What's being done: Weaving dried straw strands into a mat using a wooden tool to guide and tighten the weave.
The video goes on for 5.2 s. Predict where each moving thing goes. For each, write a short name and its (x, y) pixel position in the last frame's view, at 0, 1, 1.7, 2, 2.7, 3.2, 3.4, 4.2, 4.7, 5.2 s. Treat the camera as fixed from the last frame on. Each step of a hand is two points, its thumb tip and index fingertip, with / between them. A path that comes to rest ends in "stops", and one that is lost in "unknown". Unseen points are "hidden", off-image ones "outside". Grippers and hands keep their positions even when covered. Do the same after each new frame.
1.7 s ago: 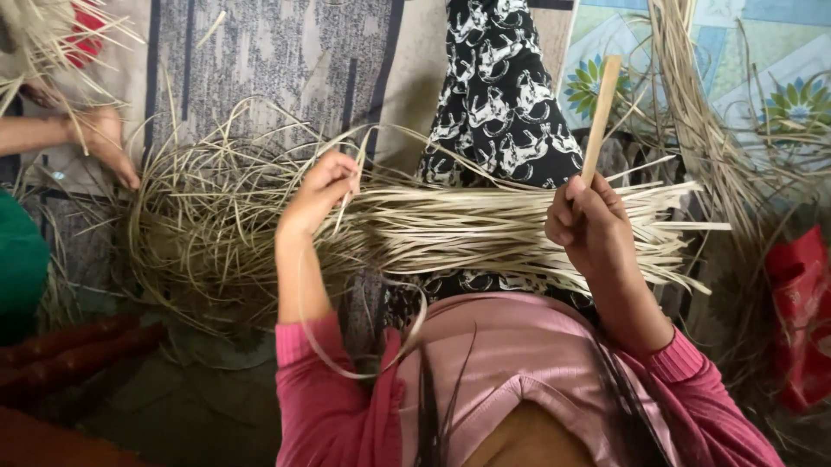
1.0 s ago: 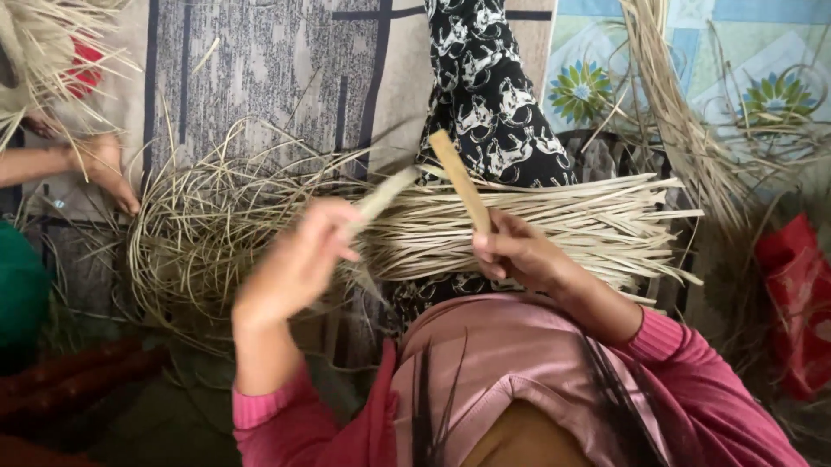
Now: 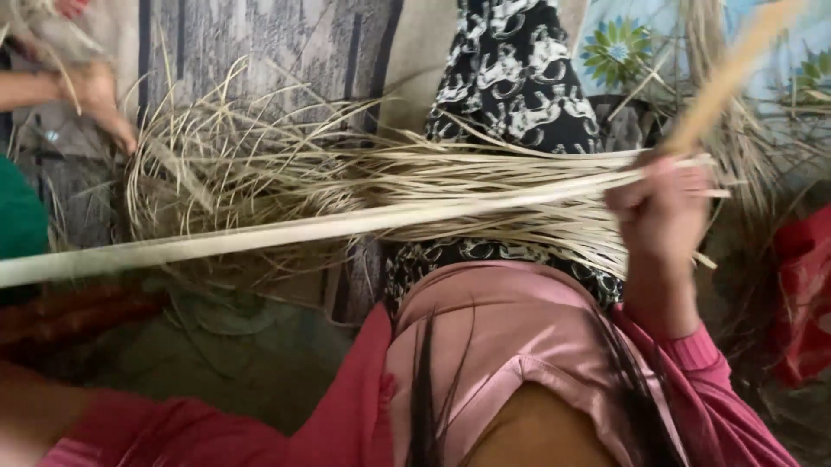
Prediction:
flat wooden tool: (721, 84) (812, 171) (646, 204) (729, 176) (608, 159) (787, 70) (723, 40) (774, 25) outside outside
thick bundle of straw strands: (403, 192) (540, 210) (497, 209) (520, 215) (492, 235) (478, 231) stops
thin bundle of straw strands: (708, 58) (708, 58) (708, 58) (708, 58) (708, 58) (708, 58) (708, 58) outside (752, 40) (743, 36)
left hand: (57, 293)/(33, 270) (648, 211)/(667, 203) (602, 200)/(611, 194) (613, 230)/(639, 212) (442, 210)/(435, 206) (447, 167)/(449, 127) (553, 122)/(567, 108) (618, 158)/(607, 157) (611, 154)/(614, 141) (607, 159)/(606, 151)
right hand: (657, 160)/(644, 180) (754, 202)/(753, 226) (659, 245)/(676, 225) (692, 217)/(715, 231) (616, 194)/(637, 203) (724, 128)/(737, 126) (697, 96)/(711, 78) (747, 67)/(749, 46) (689, 27)/(710, 19) outside

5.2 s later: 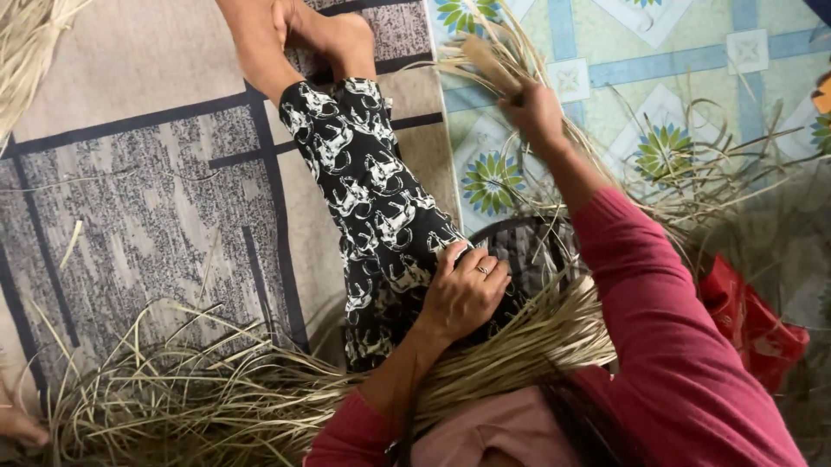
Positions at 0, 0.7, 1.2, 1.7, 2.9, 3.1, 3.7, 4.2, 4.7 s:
flat wooden tool: (493, 69) (503, 151) (442, 137) (354, 118) (436, 221) (438, 241) (507, 205) (477, 198) (500, 201)
single straw strand: hidden hidden (175, 203) outside (431, 268) (441, 279) (453, 277) (473, 264) (466, 242)
thin bundle of straw strands: (571, 136) (567, 157) stops
left hand: (505, 271)/(501, 264) (463, 179)/(465, 169) (17, 244)/(61, 243) outside (419, 272)/(423, 268) (439, 288)/(436, 288) (413, 292)/(413, 287) (460, 288)/(465, 286) (438, 277)/(442, 285)
right hand: (507, 104)/(508, 92) (501, 200)/(523, 206) unknown

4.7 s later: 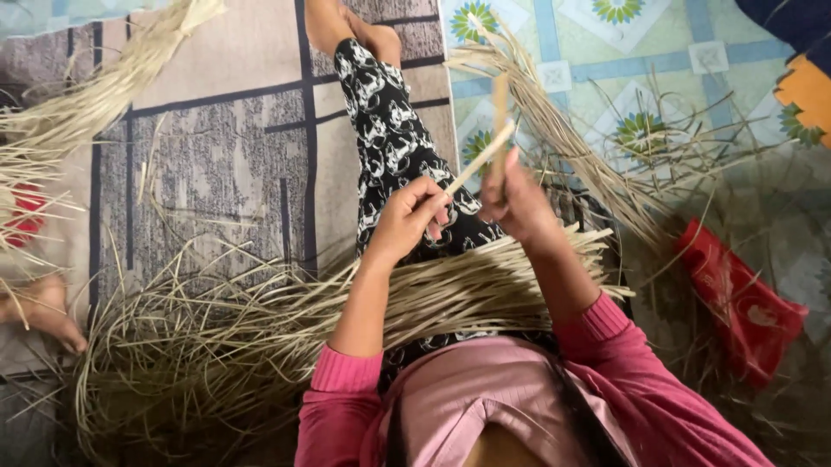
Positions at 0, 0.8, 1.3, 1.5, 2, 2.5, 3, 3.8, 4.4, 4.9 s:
flat wooden tool: (500, 132) (451, 194) (771, 106) (659, 128) (475, 165) (457, 181) (499, 168) (467, 160) (484, 158) (468, 171)
single straw strand: (470, 169) (481, 216) (392, 201) (397, 184) (500, 205) (492, 207) (481, 223) (480, 193) (458, 221) (94, 206)
left hand: (444, 200)/(447, 208) (476, 237)/(477, 253) (373, 252)/(379, 252) (377, 230)/(379, 222) (458, 221)/(465, 213) (461, 238)/(464, 241) (458, 239)/(462, 240) (444, 217)/(450, 227) (426, 234)/(437, 232) (121, 256)/(115, 239)
right hand: (516, 149)/(490, 188) (481, 212)/(494, 257) (742, 162)/(715, 174) (587, 210)/(580, 218) (476, 213)/(470, 230) (471, 221)/(469, 245) (528, 187)/(532, 227) (472, 218)/(470, 219) (503, 187)/(524, 205) (565, 171)/(565, 194)

